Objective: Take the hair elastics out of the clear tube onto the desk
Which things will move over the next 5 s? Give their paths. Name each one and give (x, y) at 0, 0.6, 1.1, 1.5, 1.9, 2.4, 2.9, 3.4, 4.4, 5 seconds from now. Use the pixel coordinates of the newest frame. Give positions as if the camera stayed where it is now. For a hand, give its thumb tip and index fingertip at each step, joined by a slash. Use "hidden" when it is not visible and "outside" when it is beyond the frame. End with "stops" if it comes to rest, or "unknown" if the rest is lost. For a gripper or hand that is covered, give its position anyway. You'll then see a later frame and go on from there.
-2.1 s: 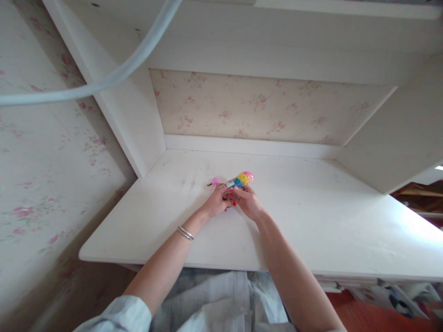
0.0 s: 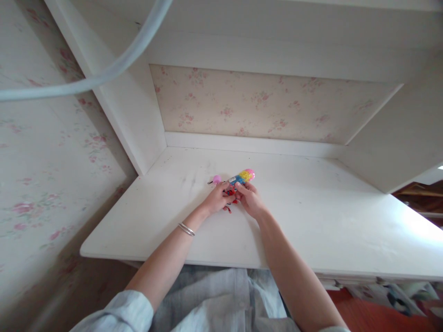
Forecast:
clear plastic tube: (242, 178) (247, 177) (245, 177) (241, 180) (246, 177) (253, 176) (239, 180) (246, 177) (242, 179) (247, 177)
left hand: (237, 199)/(240, 183) (236, 189)/(237, 184) (237, 193)/(237, 182) (239, 196)/(240, 184) (234, 188)/(235, 183) (227, 188)/(227, 184) unknown
right hand: (236, 184)/(237, 187) (241, 180)/(242, 185) (239, 181)/(240, 185) (235, 185)/(236, 190) (239, 181)/(240, 186) (243, 179)/(244, 180) (234, 185)/(235, 189) (240, 181)/(244, 188) (237, 184)/(239, 189) (242, 180)/(244, 187)

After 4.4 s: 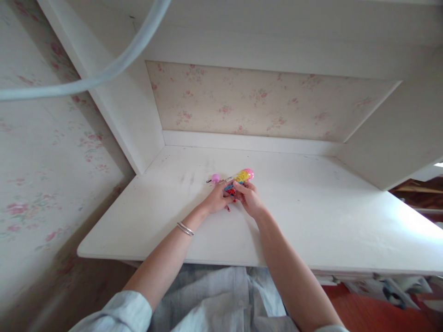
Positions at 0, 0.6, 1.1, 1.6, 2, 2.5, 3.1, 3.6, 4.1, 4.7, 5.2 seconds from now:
clear plastic tube: (241, 178) (246, 176) (240, 179) (244, 178) (247, 177) (245, 177) (244, 177) (250, 175) (241, 178) (248, 177) (251, 176)
left hand: (235, 199)/(239, 181) (234, 198)/(235, 177) (235, 200)/(238, 179) (236, 199)/(238, 181) (235, 198)/(232, 183) (236, 200)/(237, 178) (236, 201)/(238, 181) (234, 199)/(235, 181) (236, 201)/(238, 177) (237, 194)/(238, 185) (231, 189)/(230, 187)
right hand: (235, 182)/(238, 188) (241, 178)/(243, 186) (233, 186)/(232, 187) (237, 182)/(242, 190) (241, 179)/(244, 186) (238, 181)/(241, 189) (237, 181)/(242, 190) (244, 177)/(246, 183) (233, 185)/(237, 188) (243, 179)/(245, 186) (243, 178)/(245, 184)

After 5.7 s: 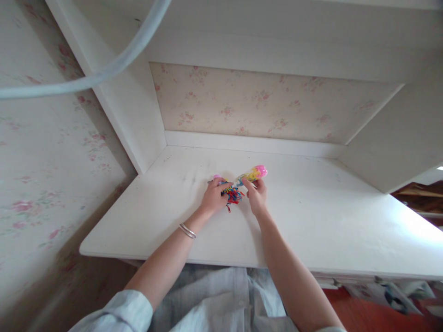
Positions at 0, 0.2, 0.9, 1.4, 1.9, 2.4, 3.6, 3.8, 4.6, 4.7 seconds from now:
clear plastic tube: (254, 174) (256, 174) (253, 174) (247, 177) (243, 180) (245, 178) (241, 178) (242, 179) (258, 173) (256, 174)
left hand: (224, 194)/(233, 184) (223, 193)/(232, 184) (227, 187)/(232, 185) (231, 196)/(236, 178) (233, 197)/(239, 182) (235, 189)/(237, 184) (230, 200)/(237, 179) (230, 199)/(238, 180) (231, 194)/(236, 187) (231, 193)/(235, 187)
right hand: (244, 179)/(247, 178) (245, 180)/(249, 179) (246, 177)/(246, 180) (242, 179)/(241, 182) (236, 184)/(239, 192) (242, 179)/(243, 185) (236, 184)/(237, 189) (236, 185)/(238, 190) (248, 178)/(249, 179) (245, 180)/(248, 180)

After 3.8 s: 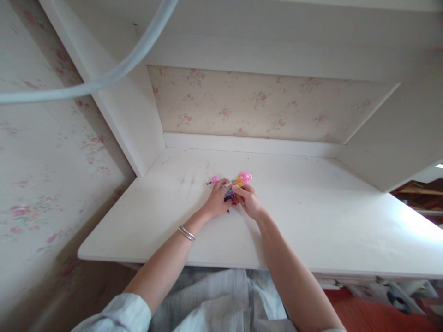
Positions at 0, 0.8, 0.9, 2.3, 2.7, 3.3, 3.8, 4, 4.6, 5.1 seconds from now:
clear plastic tube: (241, 180) (257, 174) (255, 175) (240, 181) (244, 180) (250, 179) (237, 183) (241, 182) stops
left hand: (229, 201)/(237, 181) (230, 195)/(235, 188) (230, 194)/(234, 188) (230, 199)/(238, 180) (235, 192)/(238, 187) (231, 190)/(229, 187) (235, 196)/(237, 184) (235, 194)/(238, 185) (234, 191)/(235, 187) (232, 188)/(229, 185)
right hand: (234, 187)/(236, 191) (247, 179)/(248, 180) (243, 180)/(247, 181) (234, 185)/(233, 188) (240, 180)/(241, 190) (242, 179)/(242, 183) (234, 183)/(233, 190) (234, 184)/(235, 191) (236, 180)/(237, 188) (233, 180)/(234, 186)

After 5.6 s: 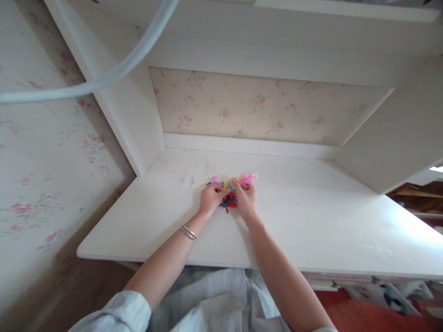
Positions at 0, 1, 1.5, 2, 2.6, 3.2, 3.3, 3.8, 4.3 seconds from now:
left hand: (229, 189)/(225, 191) (235, 200)/(235, 184) (231, 190)/(233, 187) (231, 191)/(231, 184) (232, 194)/(237, 185) (225, 190)/(228, 187) (221, 191)/(227, 185) (224, 191)/(228, 191) (228, 191)/(232, 186)
right hand: (234, 180)/(236, 183) (232, 184)/(229, 187) (242, 178)/(241, 185) (242, 178)/(241, 184) (233, 184)/(233, 189) (243, 178)/(242, 181) (242, 179)/(243, 180) (237, 184)/(241, 185) (246, 178)/(241, 182)

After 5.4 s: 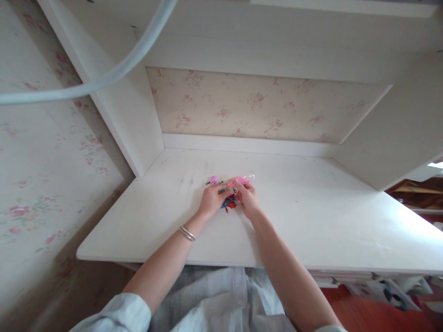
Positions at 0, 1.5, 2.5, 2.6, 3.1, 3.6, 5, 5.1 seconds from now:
left hand: (232, 191)/(232, 187) (234, 192)/(235, 187) (227, 192)/(230, 188) (229, 192)/(231, 184) (234, 196)/(236, 183) (234, 192)/(236, 187) (228, 200)/(236, 179) (228, 200)/(237, 180)

